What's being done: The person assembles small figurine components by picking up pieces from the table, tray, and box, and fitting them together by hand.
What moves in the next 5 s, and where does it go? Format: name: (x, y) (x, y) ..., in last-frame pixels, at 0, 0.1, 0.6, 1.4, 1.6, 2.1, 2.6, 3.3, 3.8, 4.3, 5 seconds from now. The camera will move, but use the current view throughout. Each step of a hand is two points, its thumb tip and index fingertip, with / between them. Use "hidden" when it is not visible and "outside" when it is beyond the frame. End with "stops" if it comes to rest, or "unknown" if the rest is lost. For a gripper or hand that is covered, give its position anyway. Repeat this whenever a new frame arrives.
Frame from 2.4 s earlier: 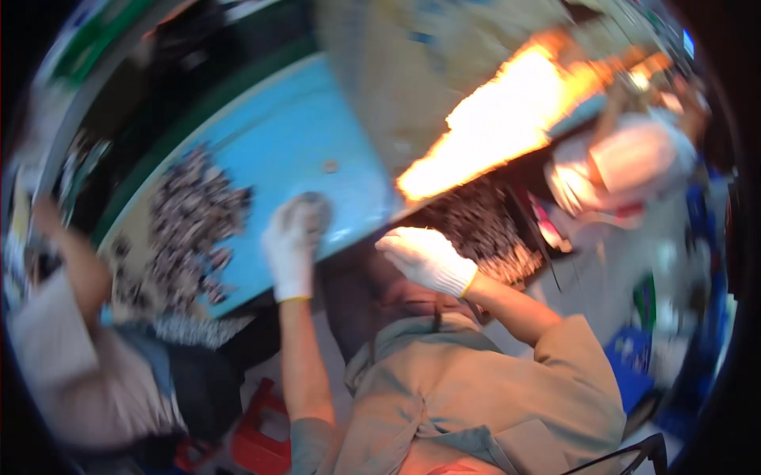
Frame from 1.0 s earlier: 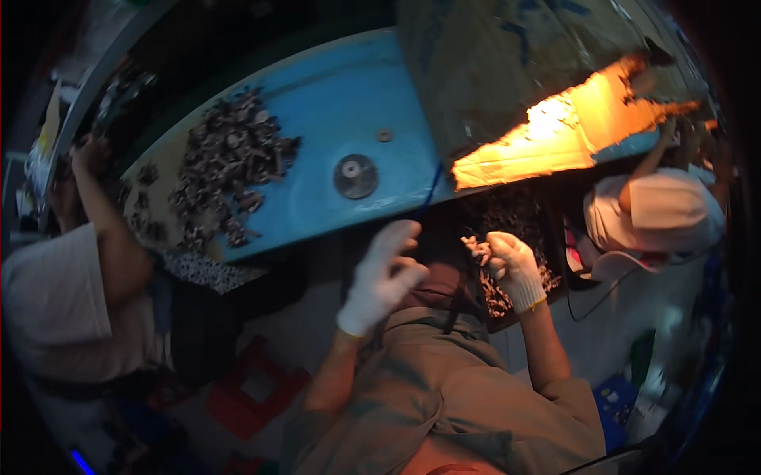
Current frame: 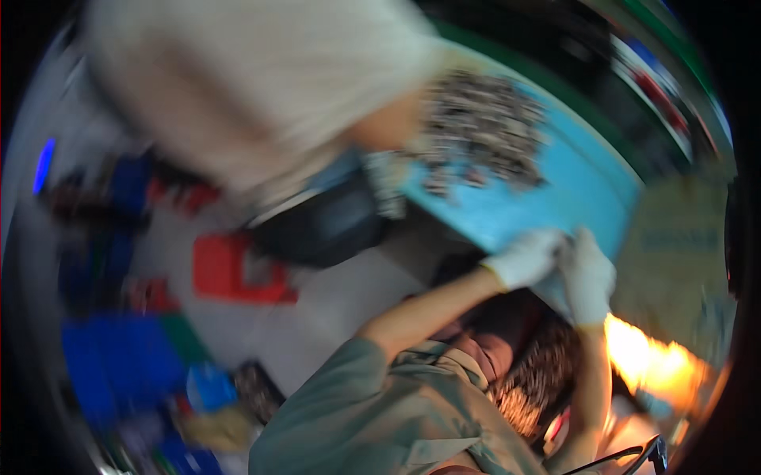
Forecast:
small pink and black figurine: (570, 264) (572, 252) (575, 252) (580, 252) (582, 252) (556, 199) (558, 177) (559, 148) stops
small round beige base: (593, 252) (593, 252) (593, 252) (593, 252) (593, 252) (593, 252) hidden hidden (558, 245) hidden hidden
small pink and black figurine: hidden hidden hidden hidden hidden hidden hidden hidden hidden (556, 301) (592, 234)
left hand: (559, 254)/(563, 244) (566, 261)/(568, 252) (589, 233)/(584, 232) (583, 220)/(578, 218) (565, 258)/(568, 275) (557, 204)/(547, 189) (579, 231)/(578, 220) (558, 242)/(550, 235) (559, 240)/(554, 236) (568, 241)/(568, 234) (569, 235)/(571, 233)
right hand: (568, 240)/(581, 242) (573, 242)/(585, 245) (569, 244)/(577, 228) (580, 233)/(586, 227) (578, 258)/(582, 249) (536, 337)/(540, 327) (536, 391)/(536, 394) (549, 395)/(553, 388) (558, 390)/(562, 392) (562, 296)/(558, 285) (579, 237)/(590, 223)

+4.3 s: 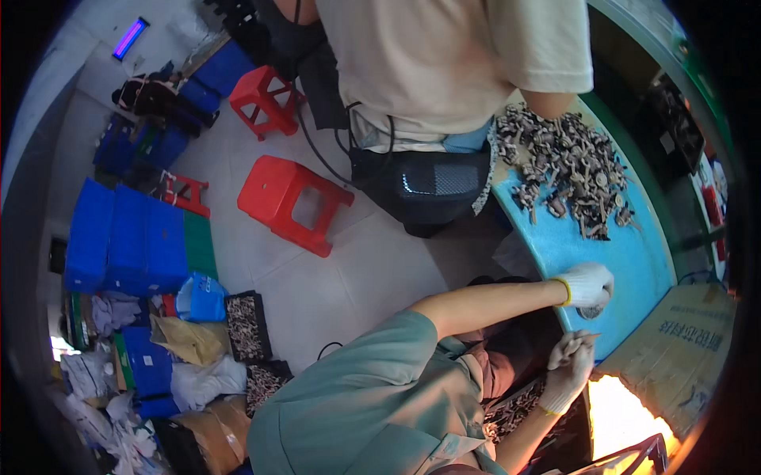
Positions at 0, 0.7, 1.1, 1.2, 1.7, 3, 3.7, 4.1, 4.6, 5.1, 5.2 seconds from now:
small pink and black figurine: (573, 347) (624, 307) (624, 306) (624, 306) (625, 305) hidden hidden hidden hidden hidden hidden
small pink and black figurine: hidden hidden hidden hidden hidden hidden hidden hidden hidden (556, 378) (572, 346)
left hand: (604, 302)/(605, 297) (606, 297)/(607, 297) (630, 298)/(624, 281) (627, 302)/(626, 290) (608, 288)/(605, 296) (586, 287)/(595, 277) (601, 276)/(598, 270) (597, 273)/(593, 269) (600, 275)/(598, 272) (592, 300)/(596, 286) (591, 300)/(594, 287)
right hand: (580, 344)/(581, 334) (614, 303)/(626, 296) (605, 306)/(614, 298) (602, 309)/(610, 296) (608, 304)/(613, 303) (603, 394)/(601, 396) (592, 286)/(598, 278) (529, 408)/(532, 411) (530, 420)/(531, 425) (555, 374)/(563, 378) (574, 342)/(583, 344)

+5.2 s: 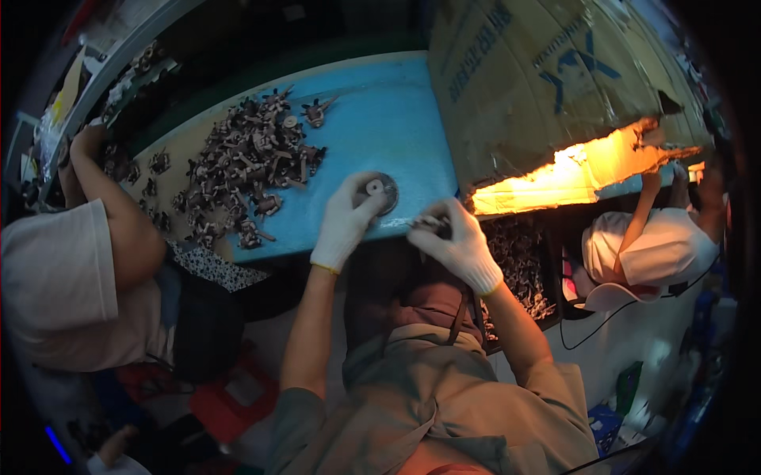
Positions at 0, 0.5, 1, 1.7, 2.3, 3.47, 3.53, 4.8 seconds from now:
small pink and black figurine: (430, 223) (370, 187) (376, 186) (386, 183) hidden (333, 129) stops
left hand: (382, 194)/(376, 179) (383, 189)/(378, 175) (388, 148)/(393, 143) (391, 198)/(392, 184) (343, 139)/(338, 123) (372, 188)/(371, 164) (371, 190)/(370, 166) (371, 182)/(362, 170)
right hand: (419, 231)/(431, 215) (368, 174)/(384, 168) (400, 159)/(402, 144) (381, 182)/(382, 165) (512, 251)/(510, 249) (425, 199)/(421, 192) (393, 177)/(388, 172) (517, 262)/(515, 256)

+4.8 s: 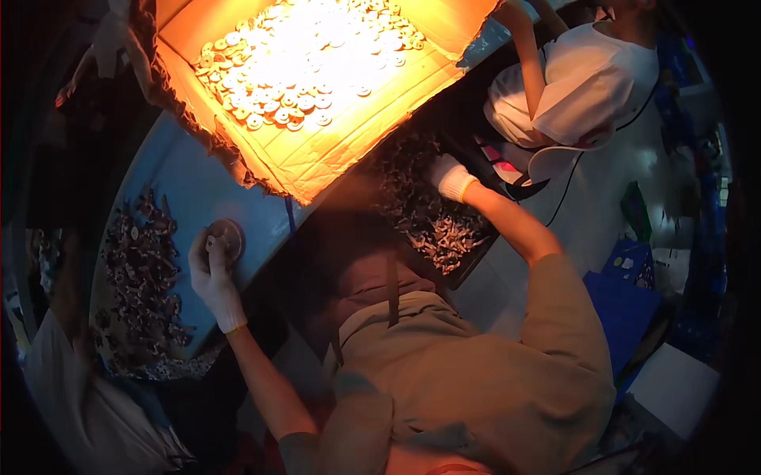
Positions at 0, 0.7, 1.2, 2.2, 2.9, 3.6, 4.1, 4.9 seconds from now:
small pink and black figurine: hidden (304, 241) (245, 264) (206, 232) hidden hidden (227, 258) (129, 250)
left hand: (212, 242)/(205, 233) (215, 257)/(201, 246) (237, 280)/(237, 258) (190, 244)/(189, 224) (195, 230)/(203, 213) (176, 239)/(188, 218) (229, 257)/(218, 247) (137, 245)/(130, 244)
right hand: (431, 177)/(426, 172) (317, 248)/(308, 233) (246, 285)/(237, 249) (221, 236)/(223, 216) (240, 233)/(239, 226) (214, 227)/(220, 211) (210, 244)/(230, 250) (264, 281)/(266, 266)

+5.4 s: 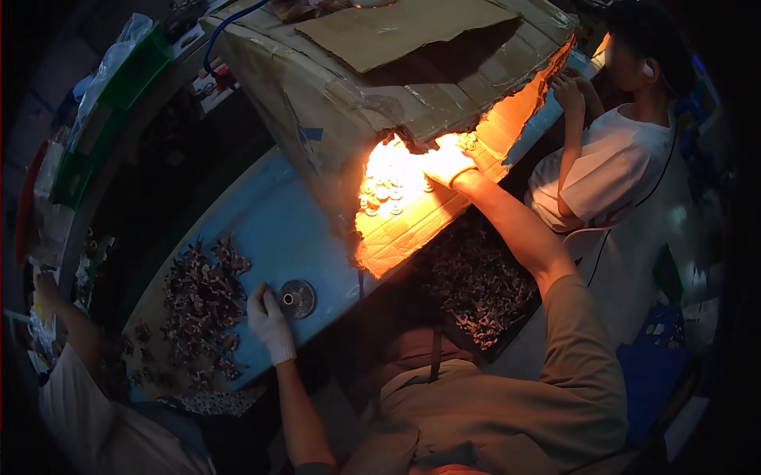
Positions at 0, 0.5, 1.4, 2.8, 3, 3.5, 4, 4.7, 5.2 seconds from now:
small pink and black figurine: hidden hidden hidden (482, 277) (435, 299) (298, 283) (285, 290) (267, 301) hidden
left hand: (267, 291)/(262, 285) (282, 295)/(280, 286) (282, 295)/(284, 285) (294, 295)/(284, 279) (300, 295)/(290, 281) (304, 295)/(298, 278) (272, 277)/(276, 261) (272, 306)/(274, 296) (196, 276)/(184, 274)
right hand: (406, 156)/(409, 146) (422, 237)/(419, 229) (339, 313)/(321, 296) (471, 282)/(477, 274) (435, 295)/(432, 285) (291, 293)/(300, 270) (302, 287)/(304, 278) (273, 314)/(274, 287) (410, 202)/(413, 197)

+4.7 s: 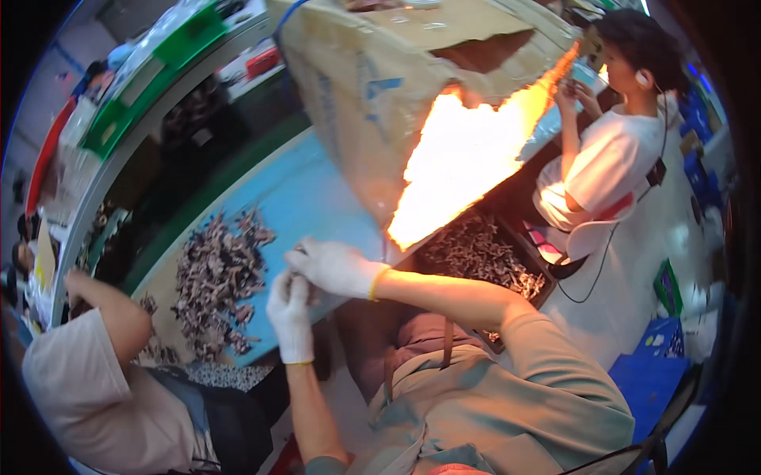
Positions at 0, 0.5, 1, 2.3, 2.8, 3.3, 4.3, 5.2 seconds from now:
left hand: (298, 274)/(299, 266) (220, 244)/(207, 242) (330, 272)/(307, 256) (325, 265)/(308, 253) (311, 267)/(298, 257) (311, 268)/(298, 256) (322, 268)/(309, 257) (329, 270)/(319, 256)
right hand: (298, 281)/(301, 256) (433, 188)/(435, 186) (443, 159)/(447, 152) (416, 295)/(409, 281) (500, 304)/(500, 297) (483, 306)/(487, 296) (492, 296)/(488, 289) (318, 264)/(314, 241)

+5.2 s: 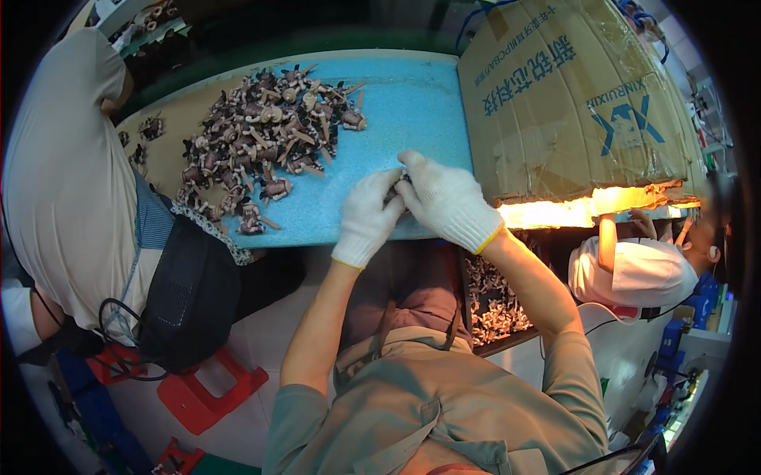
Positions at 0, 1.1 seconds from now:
left hand: (403, 195)/(400, 175) (380, 148)/(395, 143)

